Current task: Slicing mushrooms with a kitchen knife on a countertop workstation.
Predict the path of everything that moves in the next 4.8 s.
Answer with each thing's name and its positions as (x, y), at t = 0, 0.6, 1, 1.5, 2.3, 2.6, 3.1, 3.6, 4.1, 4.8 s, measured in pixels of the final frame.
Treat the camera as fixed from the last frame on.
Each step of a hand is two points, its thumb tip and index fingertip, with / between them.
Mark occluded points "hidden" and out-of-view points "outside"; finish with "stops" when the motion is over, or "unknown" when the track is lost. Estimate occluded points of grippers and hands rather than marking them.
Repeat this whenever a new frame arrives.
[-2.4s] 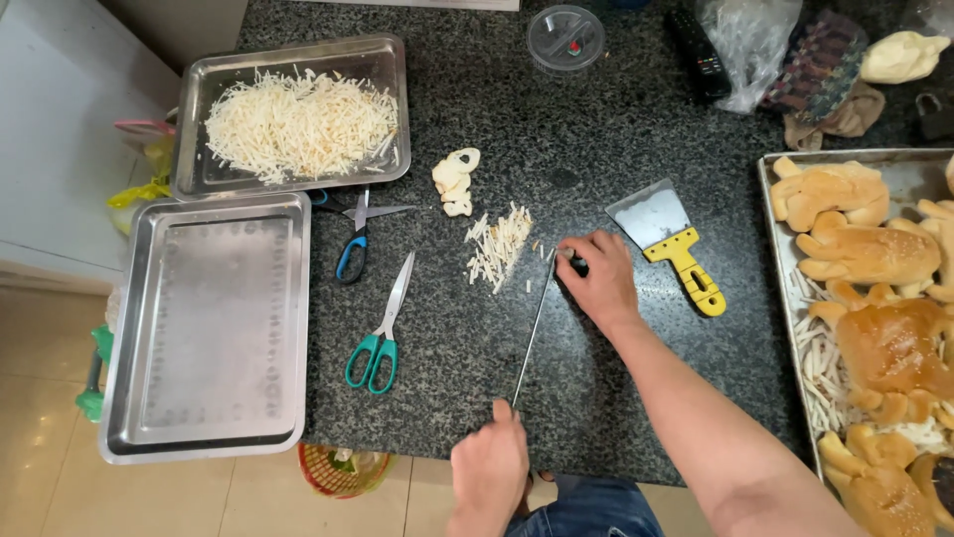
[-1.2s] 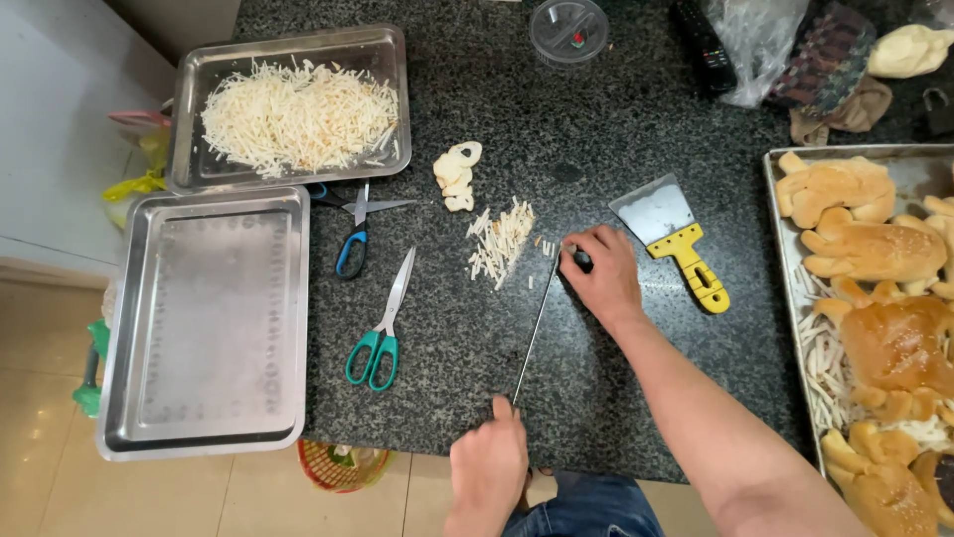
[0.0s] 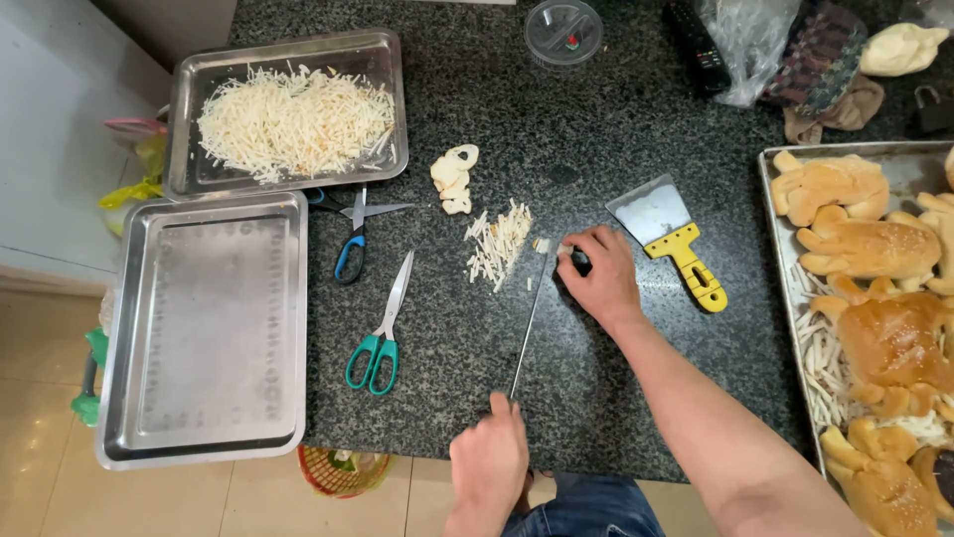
long kitchen knife: (528, 334) (541, 315) (545, 294) (538, 315) (545, 307) (535, 327) (543, 308) (549, 297) (539, 317) (543, 317)
left hand: (512, 410)/(500, 417) (524, 391)/(511, 398) (527, 366)/(516, 373) (519, 391)/(509, 398) (525, 381)/(512, 383) (514, 406)/(501, 408) (524, 382)/(511, 387) (531, 376)/(518, 375) (522, 388)/(510, 394) (523, 391)/(512, 393)

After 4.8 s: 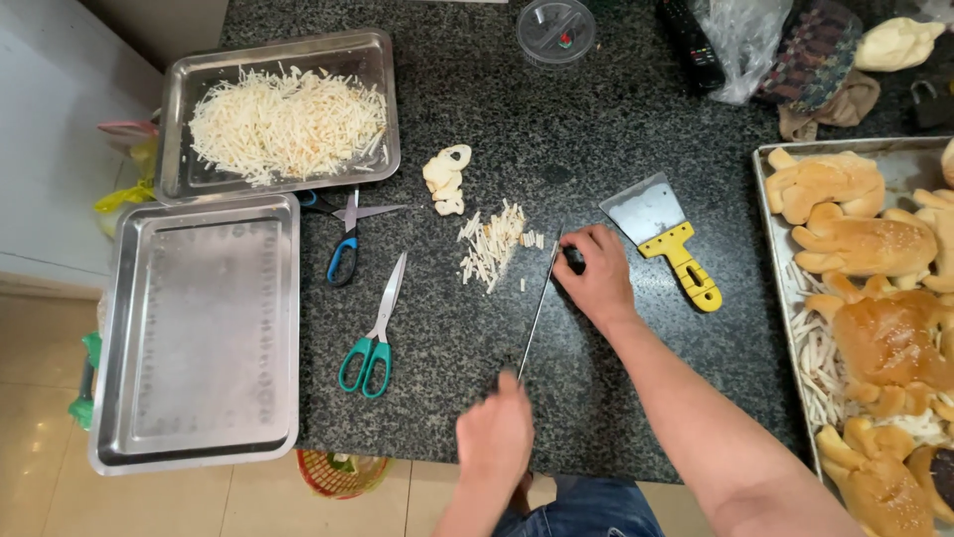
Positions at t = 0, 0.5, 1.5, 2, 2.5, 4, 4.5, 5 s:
long kitchen knife: (537, 316) (539, 308) (525, 328) (541, 308) (531, 337) (531, 323) (541, 318) (547, 306)
left hand: (517, 392)/(506, 393) (520, 385)/(507, 388) (511, 410)/(497, 411) (522, 387)/(509, 392) (515, 421)/(500, 416) (516, 399)/(504, 404) (529, 395)/(515, 398) (536, 382)/(522, 385)

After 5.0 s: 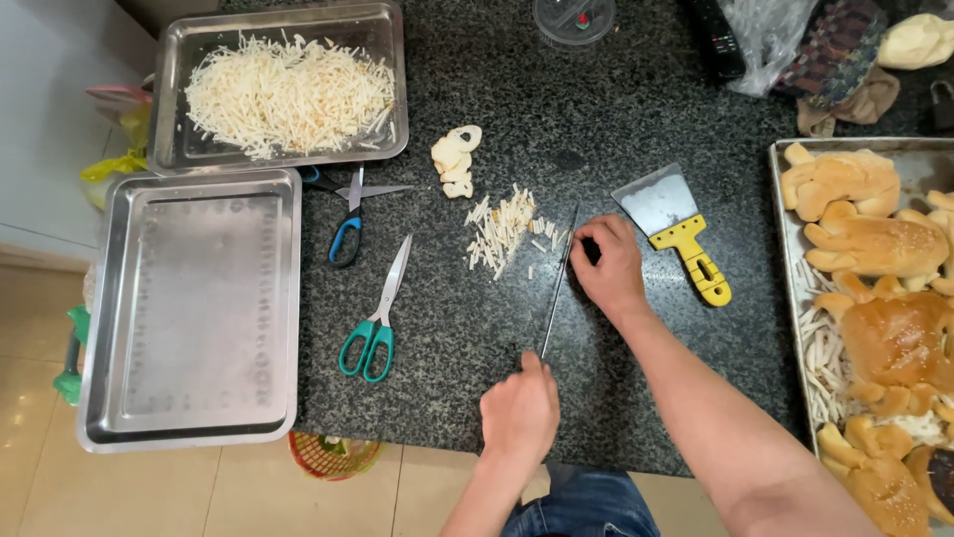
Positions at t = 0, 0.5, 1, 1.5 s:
long kitchen knife: (556, 295) (528, 330) (546, 314) (551, 306)
left hand: (543, 372)/(528, 374) (517, 412)/(501, 413) (519, 398)/(507, 387) (513, 378)/(510, 373)
right hand: (578, 245)/(580, 239) (584, 234)/(586, 235) (625, 219)/(603, 227) (633, 222)/(625, 237)

